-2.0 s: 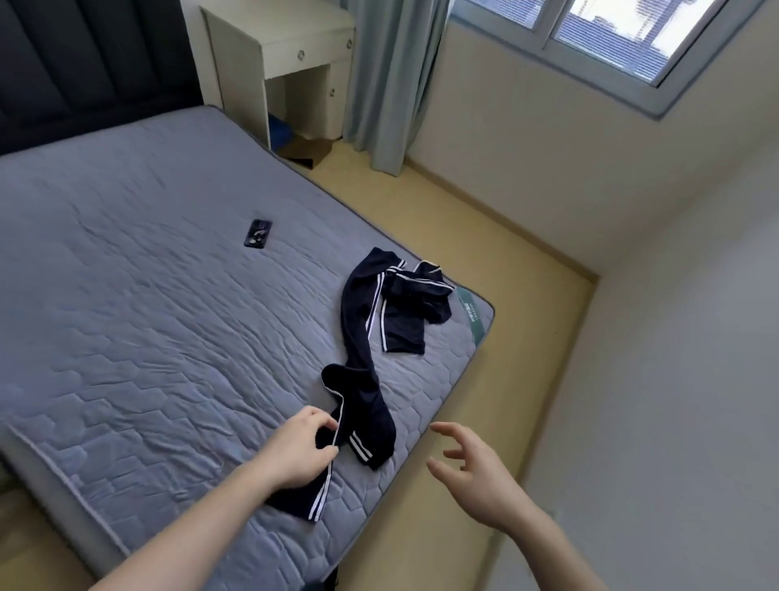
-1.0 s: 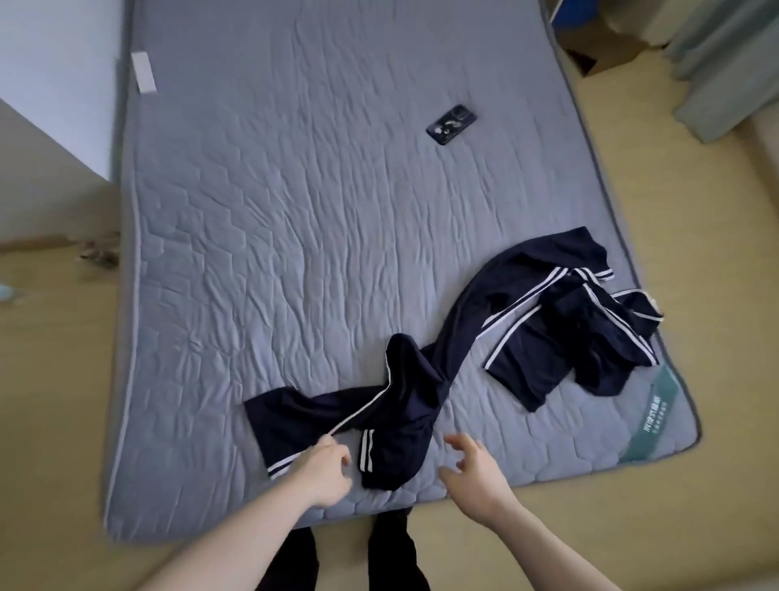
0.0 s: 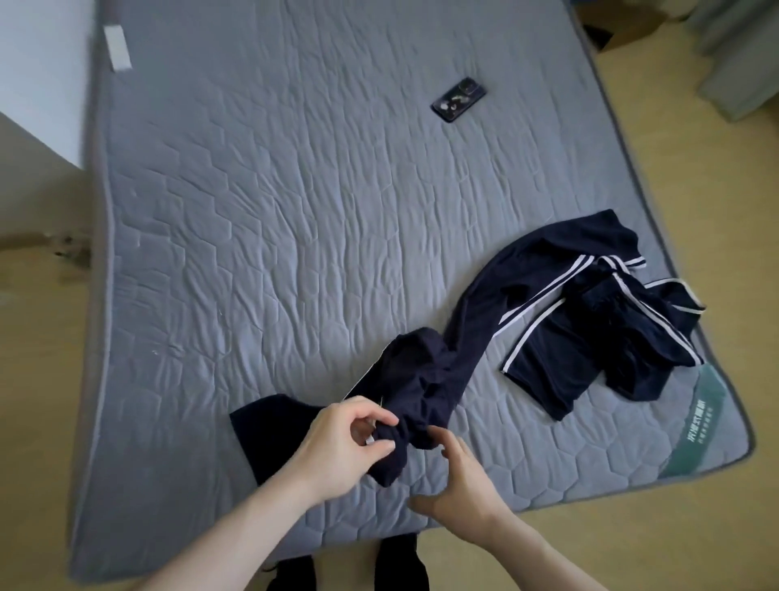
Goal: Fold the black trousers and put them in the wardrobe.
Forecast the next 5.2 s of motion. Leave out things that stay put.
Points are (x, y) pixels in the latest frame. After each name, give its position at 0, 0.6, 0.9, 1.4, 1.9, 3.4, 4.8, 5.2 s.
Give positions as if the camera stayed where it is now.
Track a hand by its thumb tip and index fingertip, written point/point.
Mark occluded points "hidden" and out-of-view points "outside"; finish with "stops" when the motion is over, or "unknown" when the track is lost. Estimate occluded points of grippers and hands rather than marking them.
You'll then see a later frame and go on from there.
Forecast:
black trousers with white side stripes: (420, 378) (393, 387) (367, 383) (246, 125) hidden (272, 371) (288, 367) (283, 365)
left hand: (393, 446)/(396, 426) (310, 422)/(318, 412) (190, 346)/(195, 361) unknown
right hand: (405, 500)/(419, 430) (377, 404)/(383, 396) (405, 415)/(397, 408) outside unknown

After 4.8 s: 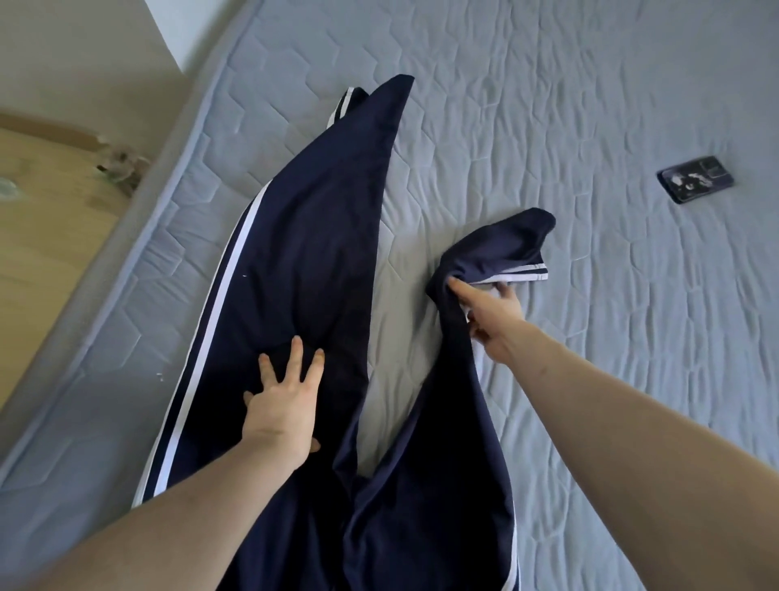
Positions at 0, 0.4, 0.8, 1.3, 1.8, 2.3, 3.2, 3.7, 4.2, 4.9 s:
black trousers with white side stripes: (353, 487) (348, 483) (349, 474) (354, 485) (353, 504) (349, 502) (450, 482) (460, 449) (443, 393) (476, 388)
left hand: (314, 442)/(318, 346) (313, 441)/(318, 345) (311, 440)/(318, 343) (313, 440)/(319, 344) (295, 467)/(265, 390) outside outside (343, 437)/(327, 360) (333, 438)/(329, 348) (348, 439)/(333, 345)
right hand: (445, 279)/(481, 283) (463, 221)/(480, 253) (540, 168)/(556, 156) (543, 334)/(557, 320) (442, 576)/(504, 512) outside outside (481, 423)/(500, 388) (436, 308)/(453, 288) (548, 309)/(568, 274)

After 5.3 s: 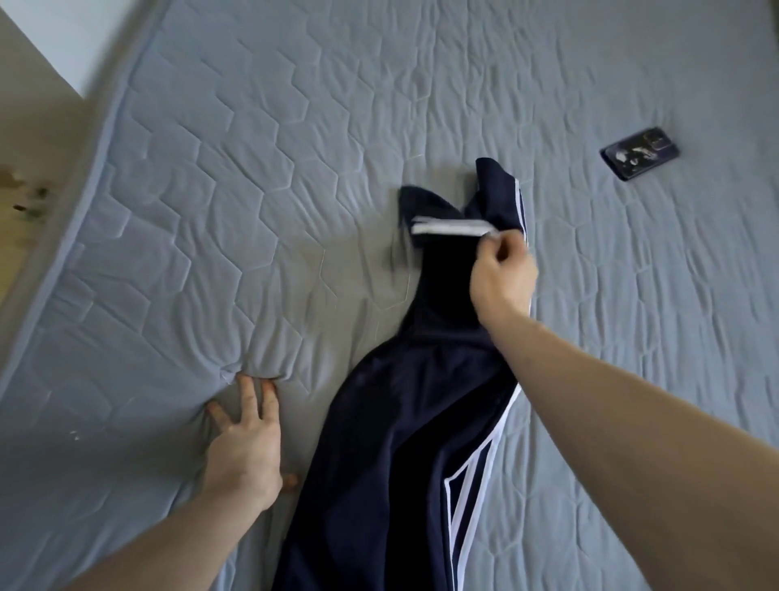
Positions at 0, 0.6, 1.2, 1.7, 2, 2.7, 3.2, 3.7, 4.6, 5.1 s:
black trousers with white side stripes: (420, 390) (425, 414) (397, 493) outside outside (423, 504) outside outside (447, 540) (440, 546)
left hand: (297, 471)/(270, 375) (300, 473)/(268, 373) outside outside outside outside outside outside (467, 435)/(447, 343) (461, 470)/(436, 370)
right hand: (496, 238)/(488, 257) (485, 349)/(508, 342) outside outside outside outside outside outside outside outside

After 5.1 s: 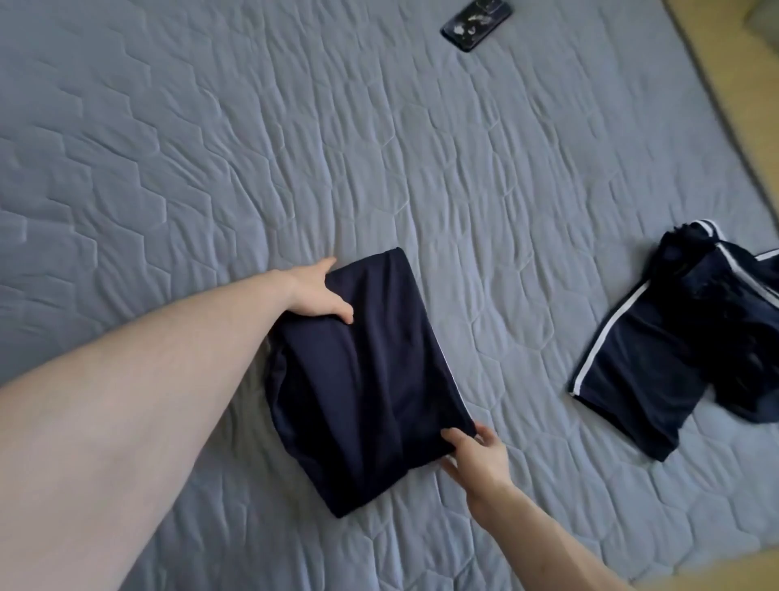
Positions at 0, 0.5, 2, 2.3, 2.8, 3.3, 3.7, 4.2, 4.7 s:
black trousers with white side stripes: (365, 380) (374, 404) hidden hidden hidden hidden hidden hidden hidden
left hand: (356, 318)/(333, 261) (326, 376)/(319, 360) unknown
right hand: (444, 433)/(455, 423) (401, 444)/(443, 413) unknown

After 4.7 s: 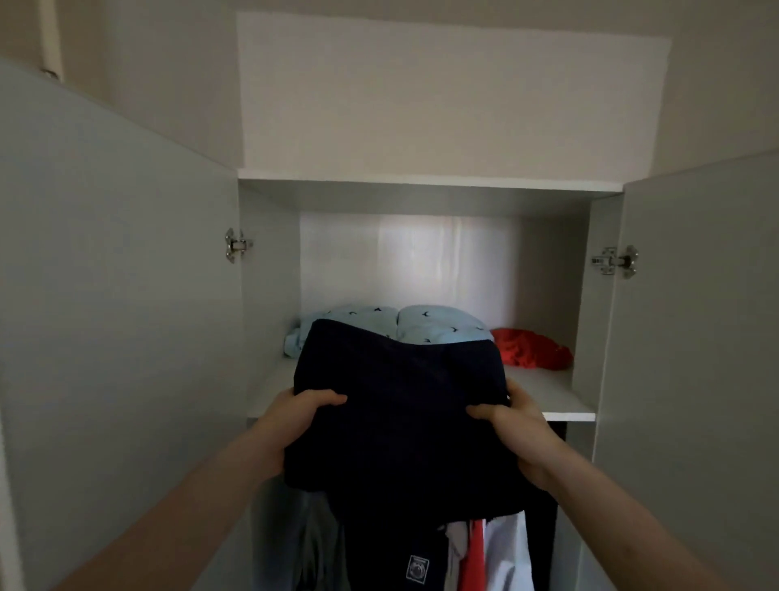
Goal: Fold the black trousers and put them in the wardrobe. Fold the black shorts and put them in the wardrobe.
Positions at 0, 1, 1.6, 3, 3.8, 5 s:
black trousers with white side stripes: (405, 420) (346, 369) (338, 362) (338, 363) (377, 370) hidden
left hand: (349, 401)/(339, 395) (316, 357)/(296, 342) (329, 362)/(321, 360) (345, 383)/(333, 370) (501, 492)/(506, 459) unknown
right hand: (468, 412)/(475, 381) (379, 370)/(394, 351) (368, 362)/(377, 358) (384, 396)/(400, 379) (582, 580)/(615, 532) unknown

